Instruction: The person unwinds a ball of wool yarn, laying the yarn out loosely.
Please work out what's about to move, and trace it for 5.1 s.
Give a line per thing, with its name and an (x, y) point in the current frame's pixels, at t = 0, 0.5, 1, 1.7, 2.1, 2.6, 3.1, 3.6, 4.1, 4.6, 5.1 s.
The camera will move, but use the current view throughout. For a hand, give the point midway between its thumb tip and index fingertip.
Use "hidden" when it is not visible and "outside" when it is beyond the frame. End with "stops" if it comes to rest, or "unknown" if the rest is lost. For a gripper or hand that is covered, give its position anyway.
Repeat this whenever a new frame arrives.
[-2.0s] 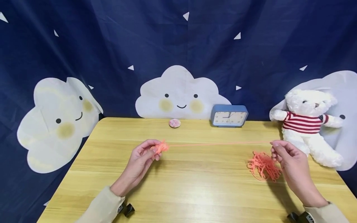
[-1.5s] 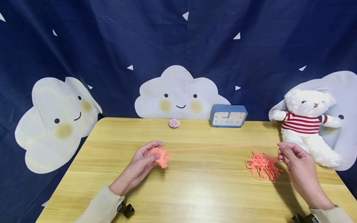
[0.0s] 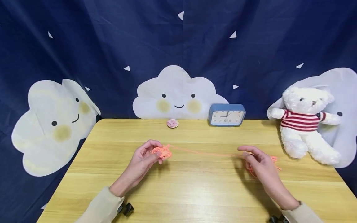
small ball of orange yarn: (162, 152) (165, 153) (168, 153) (164, 151) (162, 150) (156, 154) (154, 149) (161, 154) (159, 153) (157, 147) (155, 147)
left hand: (161, 151) (163, 153) (165, 154) (160, 152) (159, 150) (156, 151) (157, 151) (159, 146) (158, 146) (153, 143) (151, 144)
right hand: (240, 151) (207, 154) (194, 156) (214, 156) (228, 154) (236, 150) (238, 149) (249, 145) (266, 142) (281, 142) (293, 147)

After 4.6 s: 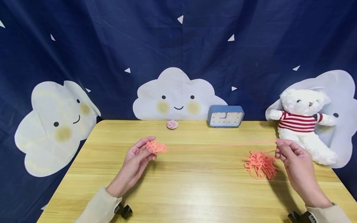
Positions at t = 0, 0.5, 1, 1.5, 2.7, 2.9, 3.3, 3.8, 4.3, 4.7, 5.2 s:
small ball of orange yarn: (157, 147) (154, 148) (155, 146) (157, 146) (159, 146) (158, 145) (155, 144) (154, 145) (153, 144) (150, 148) (147, 143)
right hand: (278, 143) (290, 148) (275, 163) (257, 155) (213, 165) (220, 168) (244, 164) (270, 160) (281, 160) (284, 156) (277, 158)

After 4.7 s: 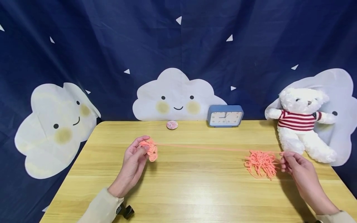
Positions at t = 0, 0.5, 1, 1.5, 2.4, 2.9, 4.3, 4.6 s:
right hand: (283, 155) (277, 157) (272, 152) (236, 149) (201, 161) (224, 155) (276, 155) (274, 158)

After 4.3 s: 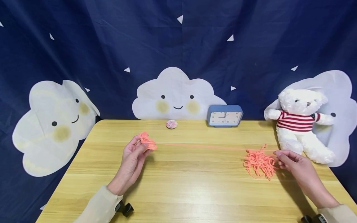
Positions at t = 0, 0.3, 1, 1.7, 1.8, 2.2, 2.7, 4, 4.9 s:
small ball of orange yarn: (148, 141) (148, 143) (153, 143) (158, 142) (158, 142) (158, 142) (152, 146) (145, 142) (148, 147)
left hand: (146, 139) (146, 140) (149, 139) (154, 140) (154, 140) (155, 140) (151, 140) (142, 139) (143, 140)
right hand: (275, 155) (273, 158) (262, 151) (205, 157) (200, 159) (205, 162) (227, 154) (273, 153) (269, 159)

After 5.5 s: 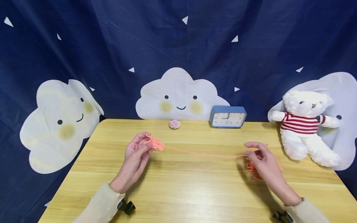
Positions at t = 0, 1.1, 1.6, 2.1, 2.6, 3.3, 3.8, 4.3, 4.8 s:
small ball of orange yarn: (155, 144) (158, 145) (154, 145) (148, 142) (149, 144) (150, 141) (153, 141) (157, 141) (160, 144)
left hand: (149, 139) (153, 139) (152, 138) (149, 138) (144, 137) (142, 137) (146, 137) (152, 138) (156, 139)
right hand: (245, 149) (203, 156) (206, 161) (234, 151) (255, 152) (279, 155) (272, 153) (232, 146) (195, 160)

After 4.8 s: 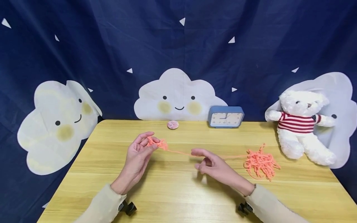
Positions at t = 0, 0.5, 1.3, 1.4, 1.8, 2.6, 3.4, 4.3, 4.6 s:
small ball of orange yarn: (158, 144) (157, 142) (152, 142) (150, 142) (148, 142) (147, 145) (150, 140) (156, 143) (156, 142)
left hand: (154, 139) (152, 138) (146, 137) (145, 137) (142, 136) (141, 136) (150, 140) stops
right hand: (193, 159) (206, 161) (237, 151) (240, 151) (254, 148) (279, 158) (262, 149) (190, 155) (184, 160)

